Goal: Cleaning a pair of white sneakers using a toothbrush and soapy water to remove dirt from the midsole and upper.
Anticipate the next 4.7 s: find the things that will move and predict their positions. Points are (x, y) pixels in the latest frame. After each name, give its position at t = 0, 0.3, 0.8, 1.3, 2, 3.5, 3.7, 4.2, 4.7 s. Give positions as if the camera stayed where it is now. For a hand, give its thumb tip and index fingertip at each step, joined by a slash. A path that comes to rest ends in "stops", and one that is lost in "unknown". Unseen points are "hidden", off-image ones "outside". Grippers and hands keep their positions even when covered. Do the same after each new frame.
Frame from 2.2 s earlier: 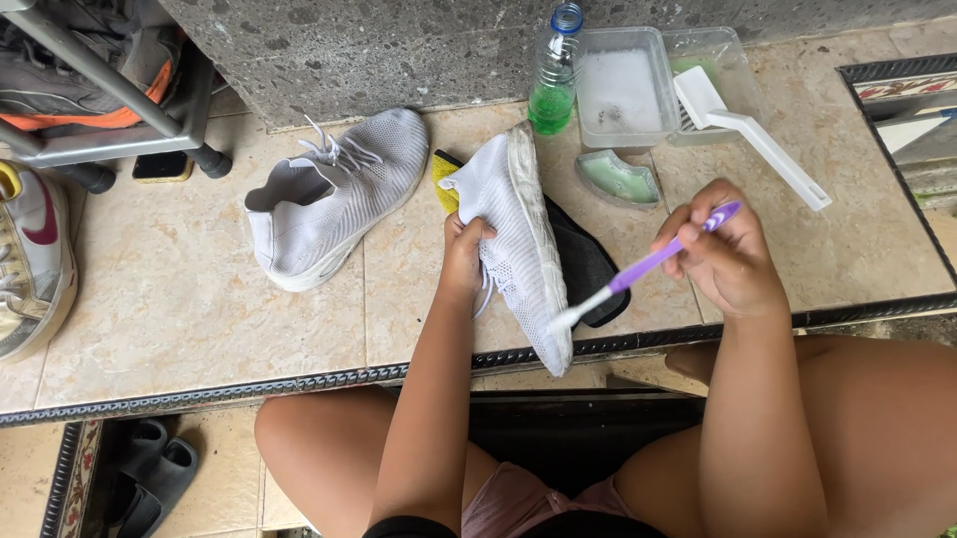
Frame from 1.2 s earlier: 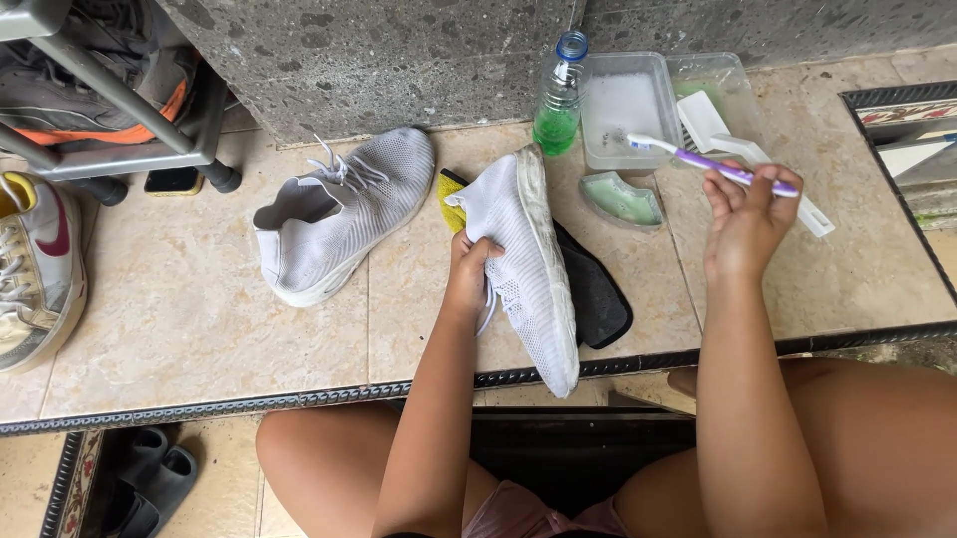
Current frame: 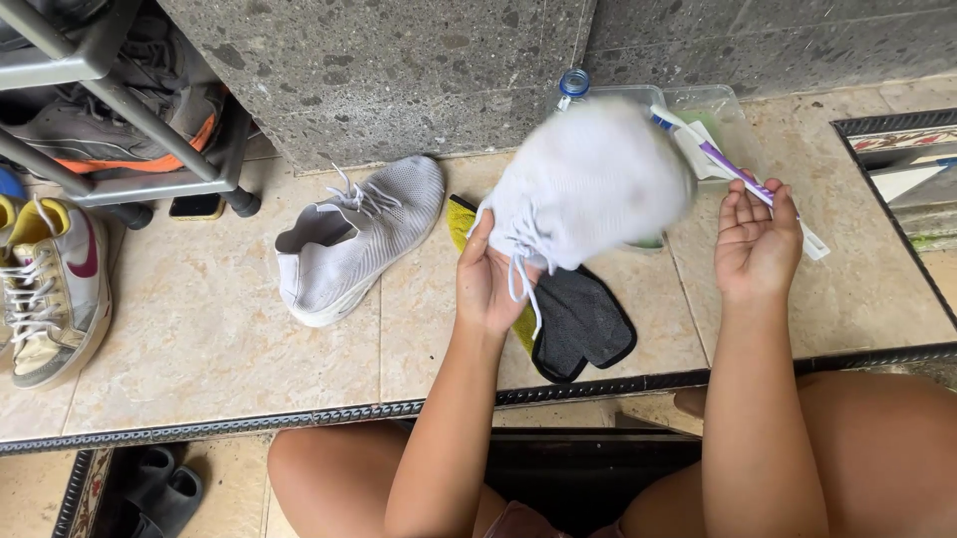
white knit sneaker: (586, 187) (525, 217) (568, 265) (545, 290) (529, 300) (524, 237) (521, 238) (525, 226) (523, 226)
purple and white toothbrush: (724, 161) (728, 163) (706, 208) (706, 211) (679, 241) (682, 240) (682, 238) (611, 199) (610, 197)
left hand: (489, 215)/(516, 192) (490, 250)/(505, 229) (500, 255)/(528, 249) (518, 299)/(530, 279) (484, 316)/(519, 300) (505, 224)/(524, 223) (517, 237)/(526, 233) (503, 216)/(517, 215) (499, 224)/(515, 218)
right hand: (783, 188)/(772, 189) (790, 188)/(780, 190) (742, 210)/(754, 216) (741, 215)/(749, 220) (702, 234)/(720, 239) (707, 239)/(722, 243) (709, 239)/(724, 242) (644, 181)/(660, 176) (645, 174)/(659, 176)

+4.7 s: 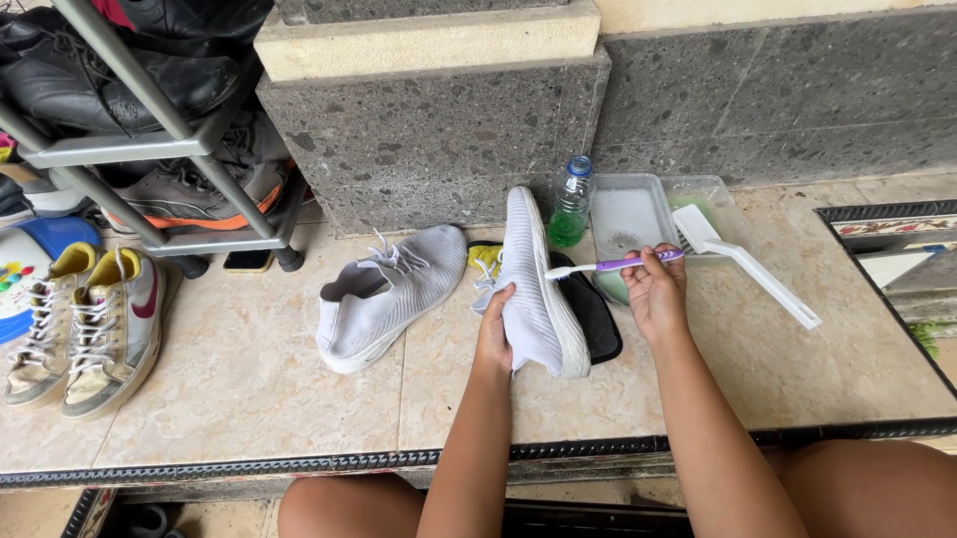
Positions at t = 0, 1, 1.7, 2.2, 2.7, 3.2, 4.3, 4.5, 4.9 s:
purple and white toothbrush: (616, 265) (614, 249) (693, 234) (694, 249) (689, 267) (696, 285) (677, 287) stops
right hand: (646, 245)/(659, 247) (650, 219)/(661, 226) (734, 245)/(734, 254) (730, 261)/(735, 265) (730, 269)/(731, 273) (734, 282)/(740, 289) (705, 275)/(715, 282) (710, 279)/(719, 284) (718, 280)/(725, 288)

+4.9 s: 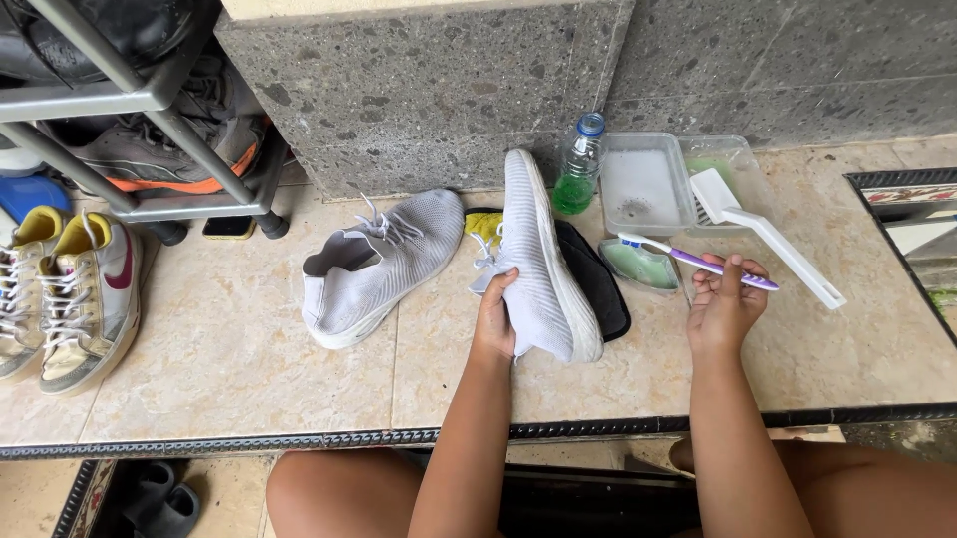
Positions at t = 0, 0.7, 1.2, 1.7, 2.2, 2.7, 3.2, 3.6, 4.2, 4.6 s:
purple and white toothbrush: (697, 262) (638, 271) (631, 267) (633, 261) (637, 299) (644, 215) (631, 249) (627, 261) (632, 282) (628, 279)
right hand: (737, 255)/(744, 263) (672, 255)/(676, 262) (665, 256)/(670, 262) (670, 249)/(672, 255) (657, 266)/(661, 271) (679, 200)/(689, 198) (664, 233)/(672, 237) (656, 242)/(667, 246) (656, 254)/(668, 258) (654, 254)/(664, 256)

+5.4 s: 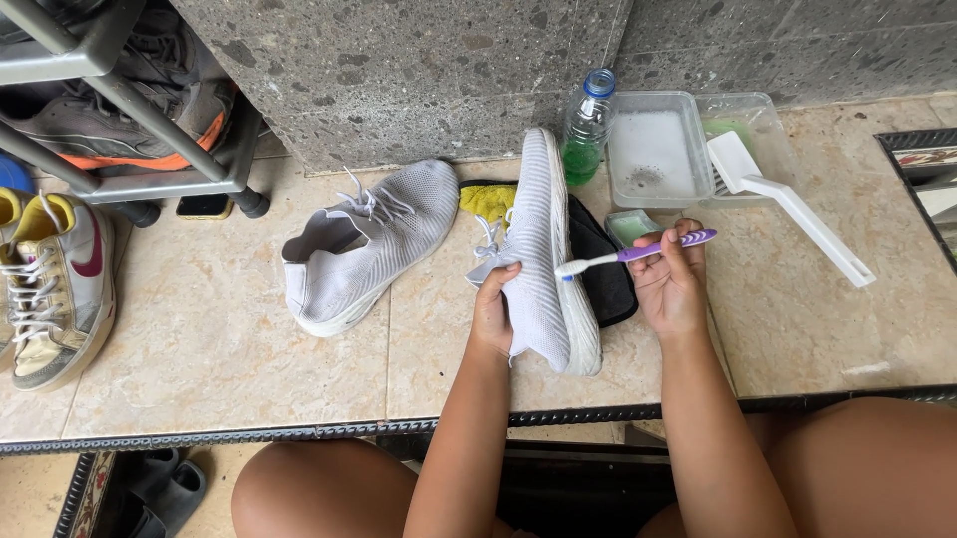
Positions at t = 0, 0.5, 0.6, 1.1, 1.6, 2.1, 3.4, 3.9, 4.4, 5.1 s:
right hand: (672, 231)/(679, 234) (673, 228)/(681, 231) (668, 231)/(678, 236) (672, 228)/(677, 233) (672, 227)/(679, 232) (683, 226)/(691, 232) (694, 227)/(693, 231) (685, 224)/(687, 231) (673, 228)/(679, 234) (671, 225)/(675, 227)

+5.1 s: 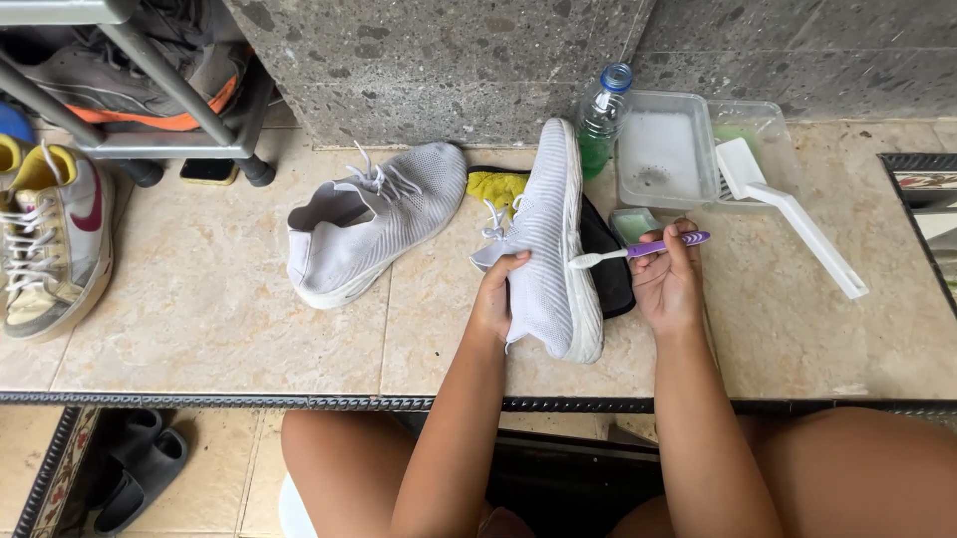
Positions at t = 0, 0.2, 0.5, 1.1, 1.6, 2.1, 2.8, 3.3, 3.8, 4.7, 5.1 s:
purple and white toothbrush: (639, 251) (640, 250) (641, 253) (641, 252) (649, 252) (654, 240) (652, 238) (651, 241) (651, 241) (645, 250) (653, 242)
left hand: (530, 252)/(544, 242) (529, 253)/(542, 245) (529, 254)/(543, 247) (523, 257)/(540, 247) (507, 256)/(532, 240) (519, 261)/(540, 249) (531, 250)/(550, 248) stops
right hand: (674, 227)/(678, 230) (676, 228)/(684, 223) (680, 231)/(690, 223) (674, 229)/(677, 233) (686, 227)/(687, 236) (721, 233)/(689, 235) (711, 230)/(685, 235) (712, 233)/(686, 238) (711, 234)/(685, 238) (706, 231)/(681, 238) (714, 231)/(690, 235)

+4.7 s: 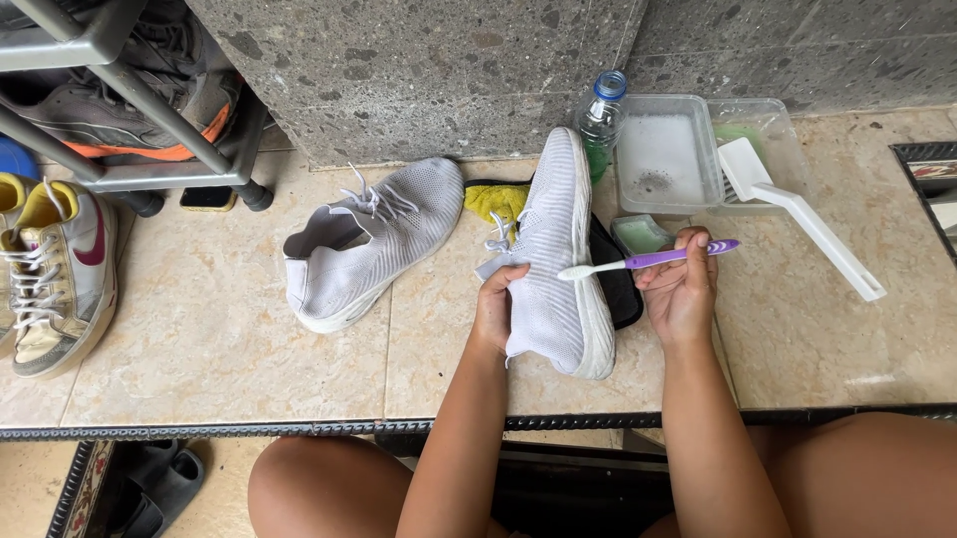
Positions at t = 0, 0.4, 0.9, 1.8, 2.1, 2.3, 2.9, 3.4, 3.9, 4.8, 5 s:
purple and white toothbrush: (649, 260) (657, 251) (729, 258) (653, 257) (660, 263) (626, 271) (655, 270) (651, 259) (630, 254) stops
left hand: (528, 265)/(548, 263) (533, 266)/(552, 265) (526, 272)/(541, 261) (528, 274)/(545, 265) (518, 287)/(543, 264) stops
right hand: (711, 238)/(685, 246) (720, 238)/(694, 243) (777, 250)/(760, 265) (694, 240)/(680, 248) (702, 243)/(689, 249) (657, 253)/(652, 256) (687, 250)/(682, 254) (683, 243)/(670, 251) (654, 229)/(648, 241) (657, 233)/(650, 243) (664, 230)/(652, 240)

